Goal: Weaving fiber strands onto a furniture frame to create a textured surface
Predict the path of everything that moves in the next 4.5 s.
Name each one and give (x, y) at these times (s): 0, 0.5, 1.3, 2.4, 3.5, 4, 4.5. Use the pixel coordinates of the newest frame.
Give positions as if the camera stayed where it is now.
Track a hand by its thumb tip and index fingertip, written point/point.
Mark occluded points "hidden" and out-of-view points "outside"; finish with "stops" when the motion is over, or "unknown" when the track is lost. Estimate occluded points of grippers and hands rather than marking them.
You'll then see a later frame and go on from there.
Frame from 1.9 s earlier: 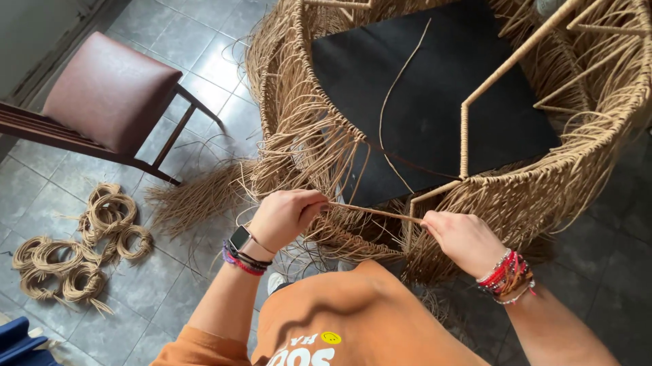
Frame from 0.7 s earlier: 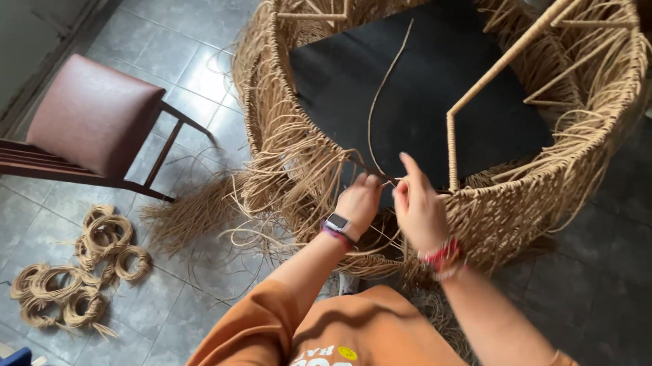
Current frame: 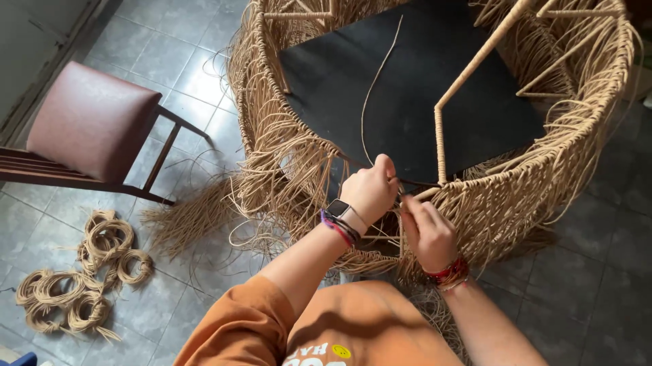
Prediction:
tan fiber strand: (398, 206) (377, 201) (375, 208) (369, 204) (360, 203) (357, 200) (344, 197)
left hand: (396, 182)/(388, 176) (367, 228)/(375, 233) (376, 247)/(378, 250) (368, 238)/(366, 253) (367, 243)/(367, 250) (346, 260)/(348, 261) (337, 228)/(345, 220)
right hand: (400, 207)/(402, 192) (390, 207)/(385, 208) (378, 213)/(372, 208) (374, 211)/(366, 206) (364, 207)/(356, 203) (363, 204)/(355, 200) (353, 201)/(343, 202)

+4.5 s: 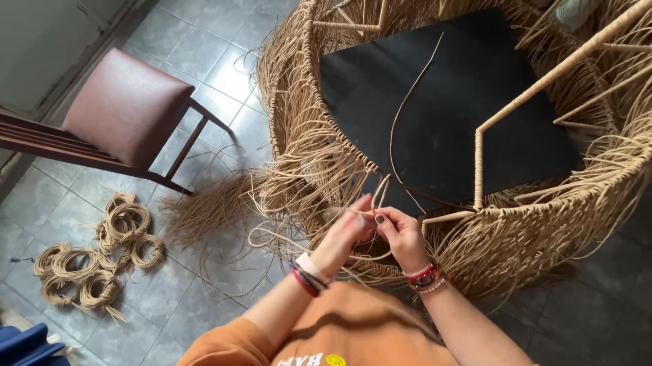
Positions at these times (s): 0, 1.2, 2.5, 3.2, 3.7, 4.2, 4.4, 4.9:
tan fiber strand: (373, 210) (389, 202) (294, 226) hidden hidden hidden hidden hidden
left hand: (362, 241)/(371, 234) (360, 99)/(363, 119) (220, 236)/(228, 248) outside outside outside outside outside
right hand: (382, 215)/(371, 216) (391, 236)/(381, 237) (373, 214)/(386, 186) outside outside outside outside outside

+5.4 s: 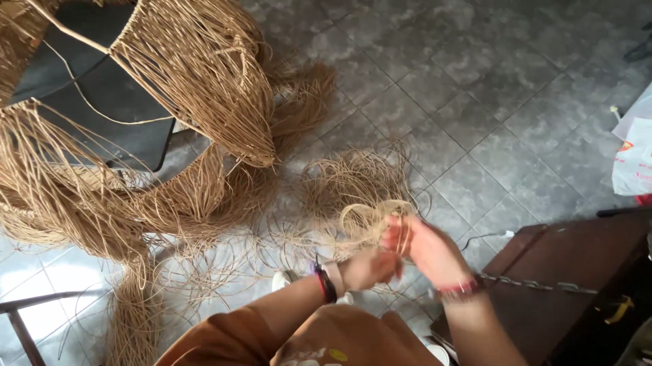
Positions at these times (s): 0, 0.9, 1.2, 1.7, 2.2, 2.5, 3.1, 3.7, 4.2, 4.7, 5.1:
tan fiber strand: (372, 219) (376, 213) (413, 253) (394, 205) (363, 243) (377, 262) (361, 225) (352, 239) (276, 202) (182, 212) (148, 193)
left hand: (399, 264)/(401, 265) (404, 235)/(407, 246) (378, 287)/(373, 289) (389, 254)/(392, 266) (316, 169)/(325, 176) (340, 194)/(367, 186) (253, 191)/(264, 199) (318, 259)/(320, 248) (272, 245)/(257, 202) (172, 237)/(147, 195) (86, 250)/(100, 233)
right hand: (412, 217)/(390, 219) (399, 213)/(388, 202) (430, 206)/(411, 195) (415, 237)/(392, 230) (397, 267)/(390, 282) (384, 271)/(375, 284) (443, 254)/(435, 257) (381, 245)/(367, 241) (290, 219)/(281, 223) (201, 199)/(203, 205) (208, 146)/(216, 154)

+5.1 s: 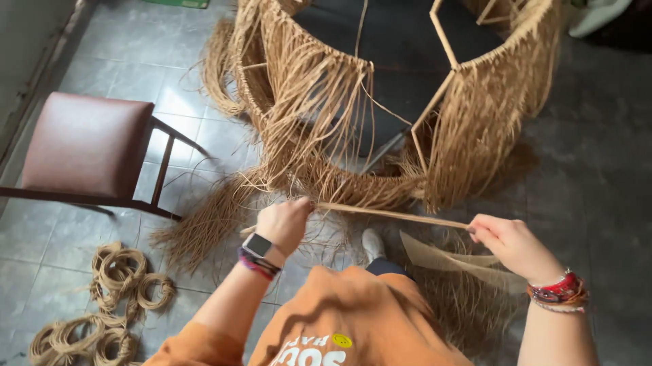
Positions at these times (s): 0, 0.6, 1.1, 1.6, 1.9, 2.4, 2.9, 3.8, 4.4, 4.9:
tan fiber strand: (382, 213) (386, 155) (395, 140) (404, 129) (431, 72) (414, 83) (430, 97) (407, 98) (406, 101) (403, 111)
left hand: (302, 213)/(317, 205) (356, 175)/(350, 163) (375, 151)/(373, 150) (387, 138)/(379, 129) (440, 109)/(446, 102) (404, 107)/(400, 114) (427, 82)/(421, 80) (417, 122)/(418, 125) (397, 115)/(398, 119) (423, 154)/(420, 155)
right hand: (470, 228)/(465, 236) (452, 144)/(447, 151) (446, 128)/(443, 130) (456, 117)/(449, 121) (470, 59)/(458, 65) (423, 93)/(424, 62) (434, 105)/(432, 102) (416, 95)/(415, 98) (414, 103)/(412, 106) (409, 105)/(404, 106)

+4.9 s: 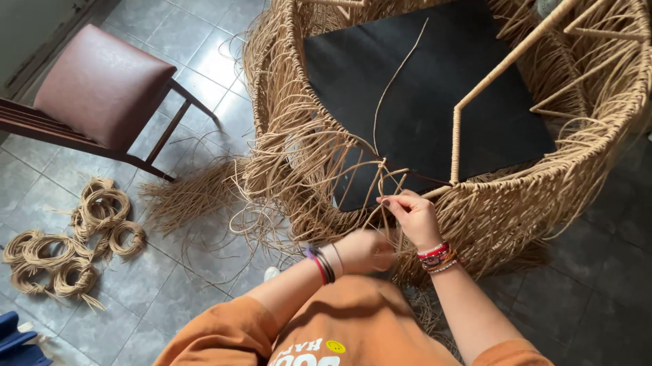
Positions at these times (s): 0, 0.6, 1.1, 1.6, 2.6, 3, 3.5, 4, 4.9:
tan fiber strand: (382, 198) (381, 196) (377, 197) (377, 192) (367, 188) (367, 191) (374, 190) (385, 180) (374, 192)
left hand: (386, 250)/(386, 247) (382, 246)/(378, 250) (373, 261)/(364, 262) (372, 242)/(371, 244) (364, 247)/(365, 247) (356, 251)/(359, 234) (352, 192)/(364, 182) (352, 100)/(353, 127) (352, 207)/(355, 231)
right hand: (385, 200)/(380, 198) (381, 201)/(375, 199) (378, 199)/(372, 199) (376, 197)/(370, 197) (374, 192)/(366, 190) (375, 200)/(365, 200) (373, 203)/(360, 210) (388, 207)/(377, 209) (388, 209)/(390, 206)

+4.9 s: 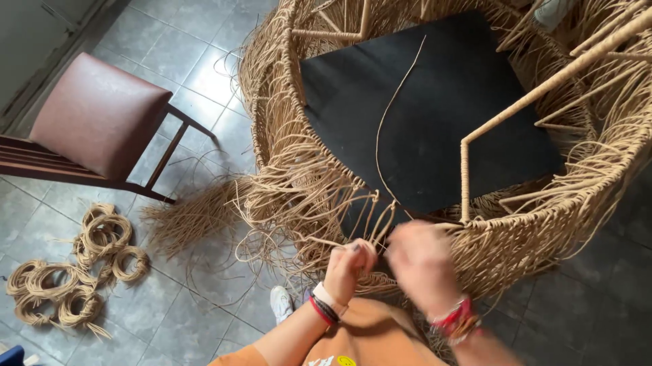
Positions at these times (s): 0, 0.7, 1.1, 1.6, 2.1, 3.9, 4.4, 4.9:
tan fiber strand: (382, 229) (292, 232) (288, 259) hidden hidden hidden hidden hidden
left hand: (360, 247)/(365, 271) (228, 254)/(233, 260) (228, 263)/(221, 261) outside outside outside outside outside
right hand: (397, 246)/(399, 243) (362, 190)/(366, 176) (359, 345)/(370, 326) outside outside outside outside outside

